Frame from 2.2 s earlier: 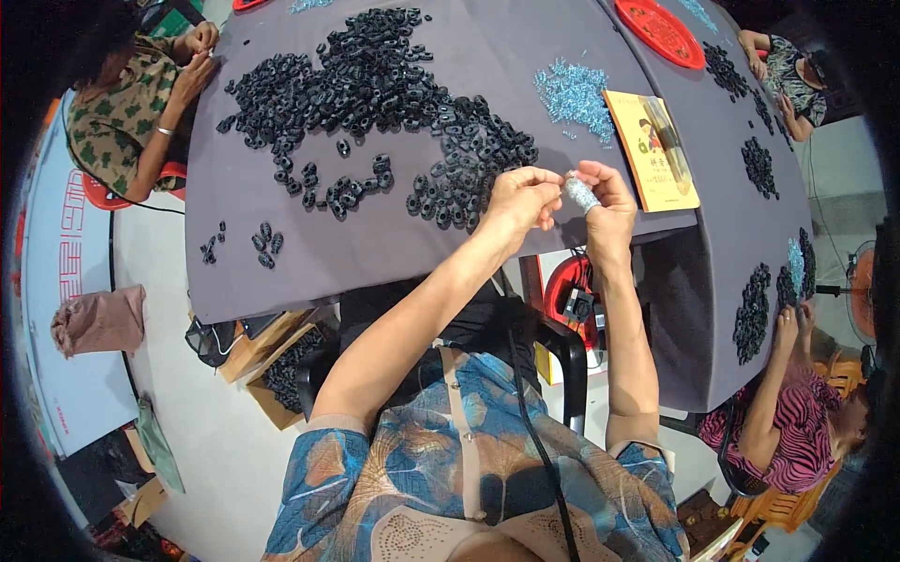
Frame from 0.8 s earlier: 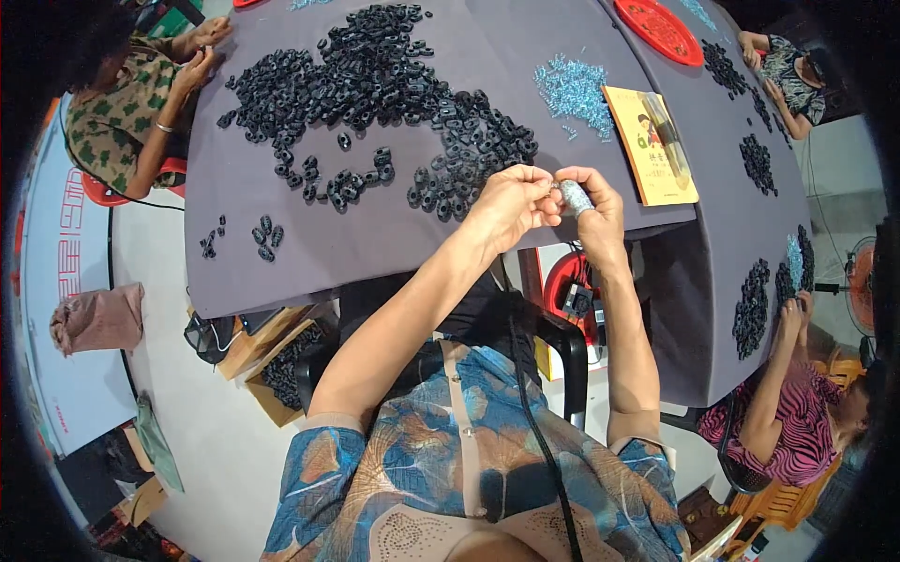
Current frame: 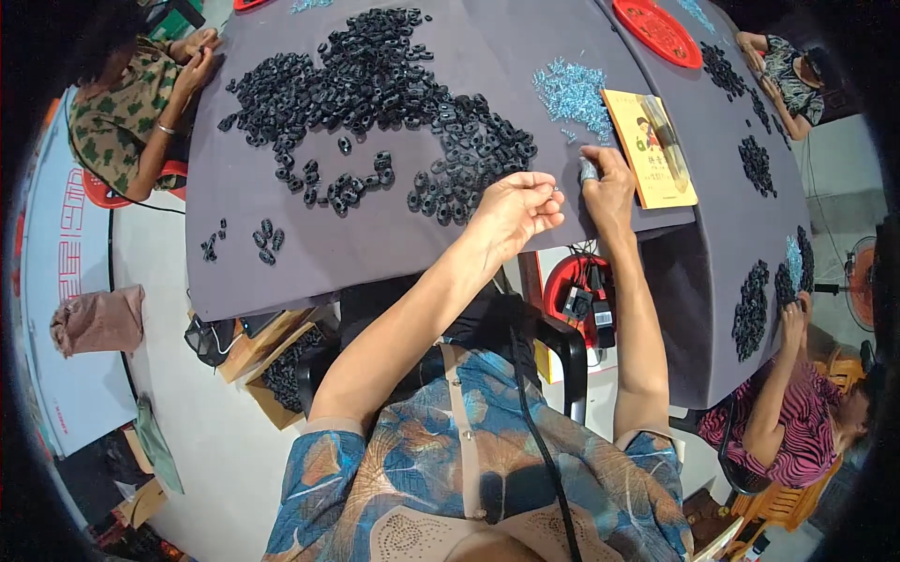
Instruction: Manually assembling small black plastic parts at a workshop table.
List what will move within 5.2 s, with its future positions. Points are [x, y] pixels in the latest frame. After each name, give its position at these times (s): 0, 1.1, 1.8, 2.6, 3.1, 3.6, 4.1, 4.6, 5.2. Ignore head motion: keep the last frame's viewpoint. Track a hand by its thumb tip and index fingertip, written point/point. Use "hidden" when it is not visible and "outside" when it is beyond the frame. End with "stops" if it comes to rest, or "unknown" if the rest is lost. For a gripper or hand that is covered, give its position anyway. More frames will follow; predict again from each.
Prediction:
small black plastic part: [557, 188] [551, 194] [547, 197] stops
left hand: [548, 184]/[553, 180] [551, 201]/[554, 188] [549, 202]/[549, 190] [540, 201]/[542, 185] [546, 204]/[547, 188] [541, 203]/[543, 194] [547, 203]/[544, 201] [547, 206]/[548, 200] [542, 204]/[543, 209]
right hand: [594, 172]/[587, 151] [567, 207]/[555, 193] [555, 208]/[547, 195] [554, 205]/[545, 195] [555, 199]/[545, 201] [554, 203]/[546, 205] [555, 200]/[547, 200] [556, 197]/[547, 208] [553, 200]/[546, 212]

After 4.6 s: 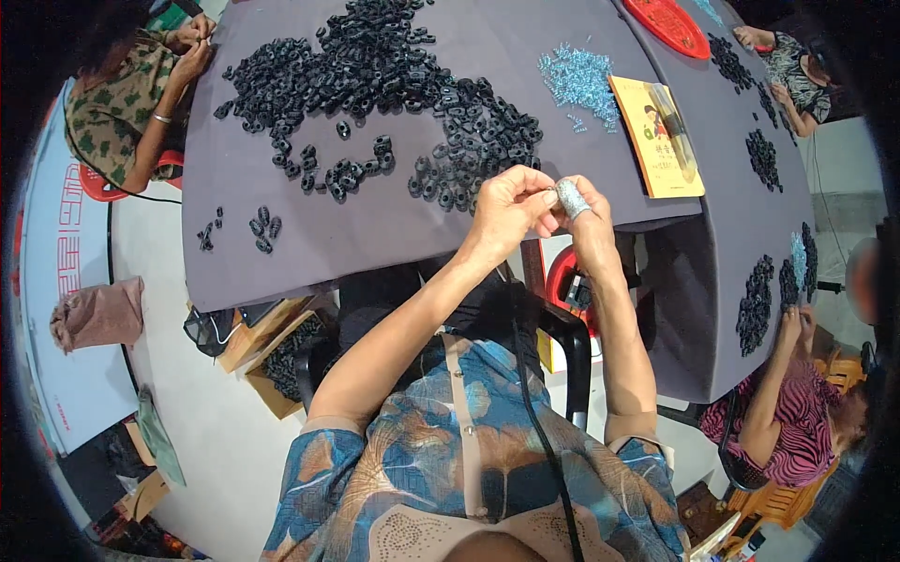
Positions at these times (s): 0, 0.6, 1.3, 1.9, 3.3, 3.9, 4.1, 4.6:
left hand: [553, 193]/[554, 186] [548, 191]/[548, 196] [527, 185]/[526, 202] [504, 183]/[509, 204] [295, 197]/[293, 189] [327, 170]/[326, 166] [287, 174]/[286, 170] [289, 168]/[295, 155]
right hand: [562, 183]/[553, 195] [559, 187]/[552, 199] [605, 151]/[608, 134] [521, 209]/[511, 199] [400, 231]/[388, 217] stops

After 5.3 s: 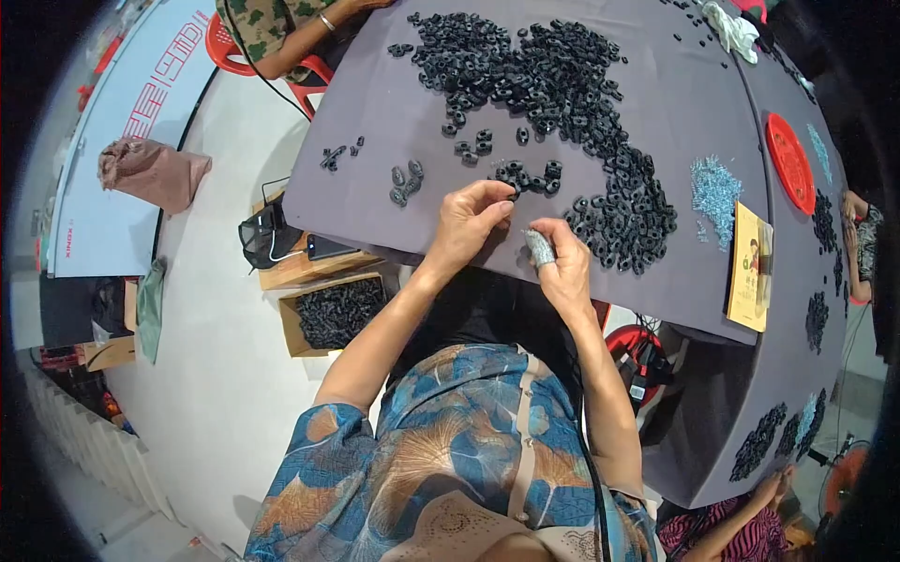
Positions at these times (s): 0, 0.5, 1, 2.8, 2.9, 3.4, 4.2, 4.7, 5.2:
black oval plastic shell: [512, 197] [517, 212] hidden [510, 206] [512, 207] [522, 222] [505, 223] [480, 194] [492, 202]
left hand: [507, 204]/[510, 194] [516, 216]/[519, 203] [509, 210]/[520, 201] [503, 202]/[511, 192] [504, 205]/[512, 195] [514, 220]/[519, 209] [500, 219]/[504, 212] [470, 194]/[474, 187] [486, 204]/[490, 195]
right hand: [540, 244]/[534, 227] [547, 239]/[540, 222] [539, 236]/[537, 224] [547, 235]/[541, 220] [547, 234]/[541, 220] [541, 233]/[537, 219] [519, 253]/[515, 213] [541, 228]/[535, 207] [532, 223]/[531, 209]

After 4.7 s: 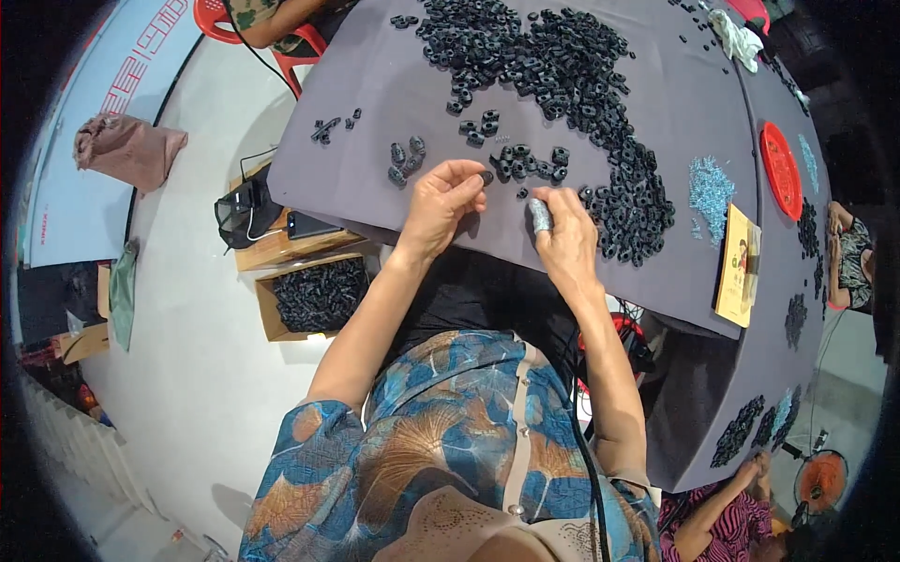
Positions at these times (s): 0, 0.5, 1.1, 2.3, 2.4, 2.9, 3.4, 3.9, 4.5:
black oval plastic shell: [487, 177] [498, 186] [523, 204] [522, 208] [521, 209] [524, 204] [516, 200] [509, 205] [508, 203]
small black plastic insert: [522, 194] [529, 199] [538, 205] hidden hidden hidden hidden hidden hidden
left hand: [477, 176]/[480, 169] [493, 187]/[497, 178] [519, 202]/[525, 192] [518, 203]/[526, 198] [518, 202]/[526, 196] [520, 195]/[524, 193] [512, 192]/[517, 189] [504, 197]/[507, 193] [506, 197]/[511, 196]
right hand: [545, 216]/[541, 194] [536, 210]/[537, 196] [545, 215]/[541, 198] [544, 228]/[530, 218] [545, 230]/[530, 219] [539, 212]/[530, 215] [530, 217]/[517, 222] stops

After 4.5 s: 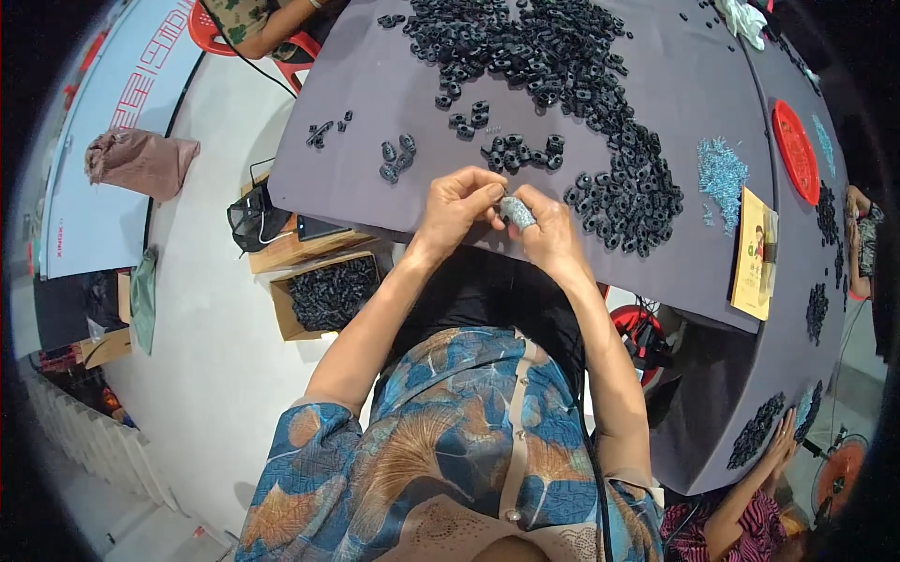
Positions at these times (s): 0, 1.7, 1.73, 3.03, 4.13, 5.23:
black oval plastic shell: [502, 195] [507, 192] [507, 192] [521, 210] hidden hidden
left hand: [499, 189]/[505, 188] [501, 182]/[510, 180] [500, 180]/[509, 180] [509, 194]/[527, 188] [434, 155]/[428, 138] [430, 157]/[417, 155]
right hand: [523, 214]/[513, 212] [517, 214]/[506, 209] [517, 213]/[506, 207] [490, 228]/[509, 201] [514, 220]/[509, 195] [519, 219]/[512, 199]

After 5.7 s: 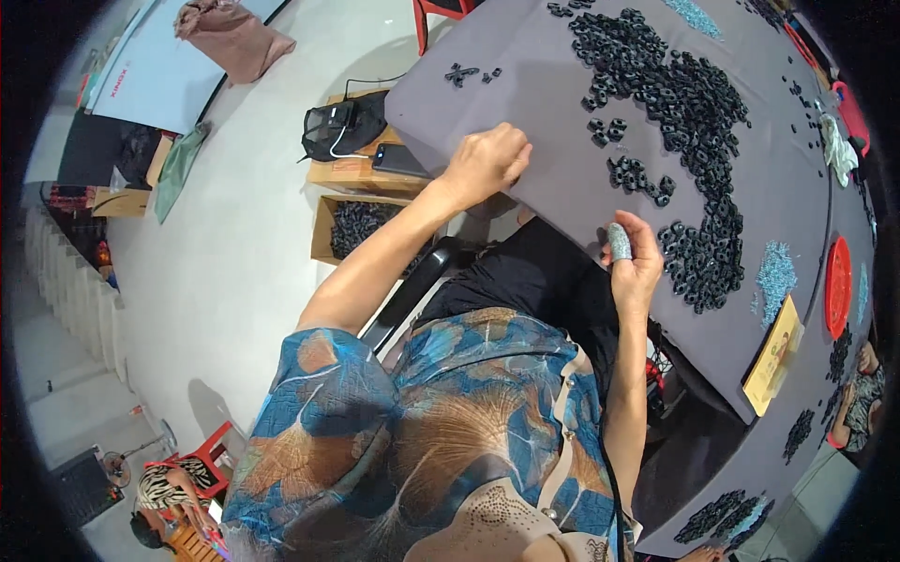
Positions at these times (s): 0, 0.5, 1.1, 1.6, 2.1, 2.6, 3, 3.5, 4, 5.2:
left hand: [526, 151]/[516, 147] [413, 217]/[403, 209] [432, 201]/[425, 199] [557, 179]/[544, 189] [589, 178]/[574, 192] [592, 183]/[576, 193] [591, 182]/[571, 190] [600, 188]/[585, 193] [601, 96]/[601, 81] [610, 115]/[608, 105]
right hand: [615, 232]/[616, 213] [616, 236]/[617, 216] [614, 249]/[613, 226] [744, 336]/[752, 320] [741, 334]/[747, 318] [744, 336]/[750, 318] [742, 325]/[748, 311] [747, 327]/[752, 321] [738, 324]/[747, 313] [735, 323]/[745, 311]

